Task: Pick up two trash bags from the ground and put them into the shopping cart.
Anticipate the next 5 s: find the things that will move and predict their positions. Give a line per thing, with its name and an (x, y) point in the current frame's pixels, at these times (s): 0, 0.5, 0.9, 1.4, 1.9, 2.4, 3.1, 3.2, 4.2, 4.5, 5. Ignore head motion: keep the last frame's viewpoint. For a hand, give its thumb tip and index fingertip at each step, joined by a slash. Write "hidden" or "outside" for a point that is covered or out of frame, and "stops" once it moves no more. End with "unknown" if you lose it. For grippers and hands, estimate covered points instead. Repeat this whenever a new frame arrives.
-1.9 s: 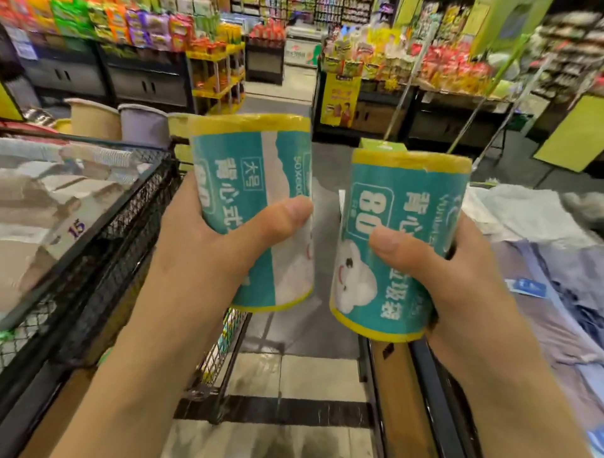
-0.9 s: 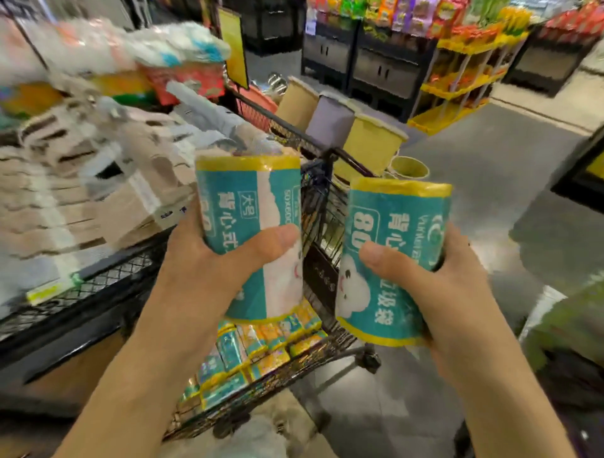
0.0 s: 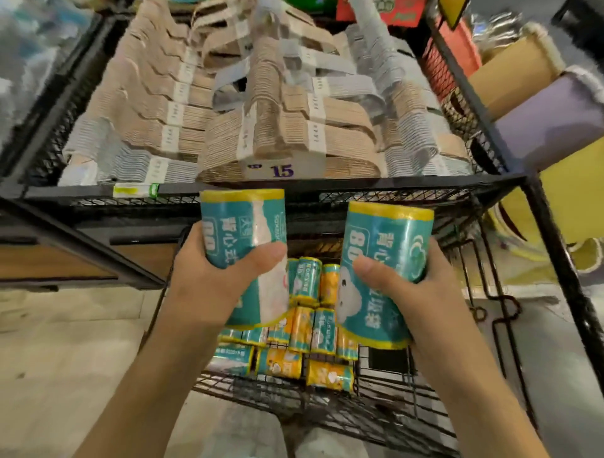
teal roll of trash bags: (247, 257) (240, 271) (243, 280) (231, 276) (231, 277) (244, 275) (246, 267) (246, 267) (246, 267) hidden hidden
teal roll of trash bags: (382, 274) (301, 268) (292, 276) (285, 275) (283, 274) (270, 273) (270, 273) (270, 273) (270, 273) hidden hidden
left hand: (292, 260)/(249, 221) (255, 251)/(241, 242) (255, 267)/(242, 260) (241, 267)/(230, 261) (238, 268)/(226, 262) (255, 270)/(239, 266) (259, 279)/(249, 254) (259, 287)/(255, 257) outside unknown
right hand: (355, 273)/(378, 237) (274, 257)/(295, 247) (269, 268)/(287, 263) (262, 269)/(282, 266) (264, 265)/(295, 253) (274, 272)/(293, 251) (286, 286)/(302, 253) (283, 283)/(300, 248) outside outside outside

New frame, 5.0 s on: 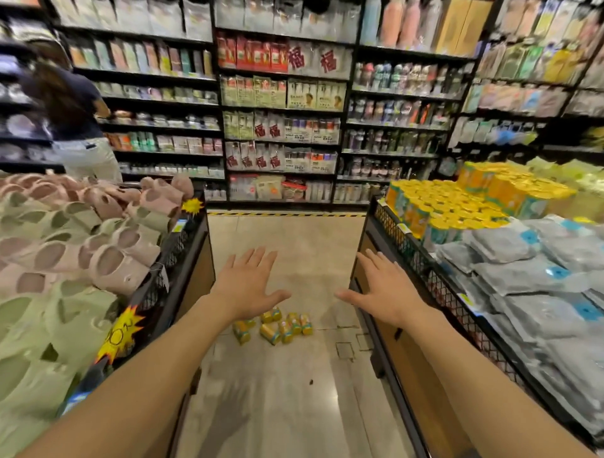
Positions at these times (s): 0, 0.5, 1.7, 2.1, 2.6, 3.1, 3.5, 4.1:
left hand: (291, 288)/(274, 245) (292, 223)/(277, 203) (294, 250)/(285, 241) (288, 302)/(281, 290) (290, 312)/(284, 299) (288, 319)/(281, 308) (290, 320)/(283, 310) (303, 319)/(290, 318)
right hand: (335, 288)/(358, 249) (324, 228)/(337, 208) (300, 251)/(307, 242) (296, 300)/(302, 289) (298, 312)/(304, 300) (301, 321)/(307, 314) (299, 320)/(309, 320) (306, 315)/(315, 313)

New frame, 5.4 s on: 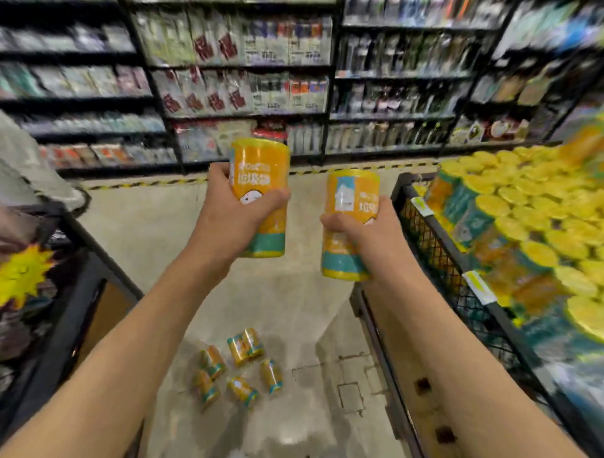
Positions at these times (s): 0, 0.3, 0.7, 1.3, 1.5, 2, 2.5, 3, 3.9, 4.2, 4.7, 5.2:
orange roll of trash bags: (349, 225) (420, 162) (548, 139) outside hidden hidden hidden hidden hidden hidden hidden hidden
orange roll of trash bags: (261, 197) (296, 116) (413, 104) outside outside hidden hidden hidden hidden hidden hidden hidden
left hand: (283, 188)/(248, 167) (340, 97)/(282, 54) (477, 84)/(424, 35) outside unknown
right hand: (320, 217)/(349, 200) (384, 149)/(410, 123) (509, 122)/(534, 96) outside unknown

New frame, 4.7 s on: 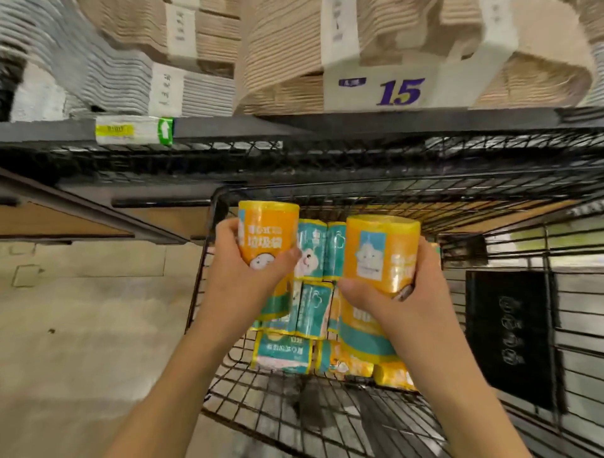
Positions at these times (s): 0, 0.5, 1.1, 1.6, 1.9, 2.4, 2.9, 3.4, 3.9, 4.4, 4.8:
orange roll of trash bags: (377, 286) (368, 286) (371, 292) (423, 297) (442, 273) (430, 266) (435, 267) (435, 267) hidden hidden hidden
orange roll of trash bags: (268, 259) (272, 241) (274, 241) (272, 232) (272, 232) (272, 232) (272, 232) (272, 232) (272, 232) hidden hidden
left hand: (296, 250)/(260, 225) (297, 241)/(266, 227) (287, 244)/(266, 221) (315, 261)/(312, 219) (334, 264)/(329, 214) (322, 270)/(316, 220) (336, 271)/(328, 212) (305, 294)/(272, 173) unknown
right hand: (338, 287)/(375, 245) (337, 283)/(358, 249) (341, 288)/(368, 258) (396, 290)/(427, 268) (423, 265)/(456, 263) (420, 263)/(459, 257) (441, 268)/(457, 241) (399, 315)/(437, 208) unknown

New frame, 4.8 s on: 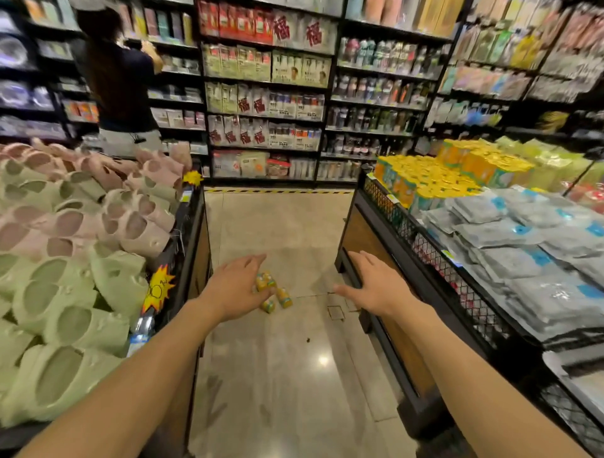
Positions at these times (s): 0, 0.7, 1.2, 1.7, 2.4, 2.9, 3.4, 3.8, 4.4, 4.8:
orange roll of trash bags: (283, 297) (283, 297) (283, 297) (283, 297) (283, 297) (284, 297) (285, 291) (287, 282) (286, 274) (288, 250)
orange roll of trash bags: (266, 304) (266, 304) (266, 304) (266, 304) (266, 304) (266, 304) (266, 304) (266, 307) (267, 275) (270, 250)
left hand: (275, 287)/(263, 251) (284, 190)/(274, 175) (276, 171)/(269, 162) (271, 232)/(267, 224) (270, 280)/(265, 272) (266, 289)/(264, 279) (269, 304)/(269, 291) (268, 308)/(270, 300) (271, 269)/(270, 272) (273, 242)/(275, 247)
right hand: (332, 284)/(350, 249) (315, 184)/(323, 171) (301, 169)/(311, 163) (290, 227)/(297, 221) (281, 277)/(286, 269) (276, 291)/(285, 288) (281, 288)/(281, 290) (285, 277)/(282, 282) (283, 271)/(282, 273) (286, 246)/(283, 248)

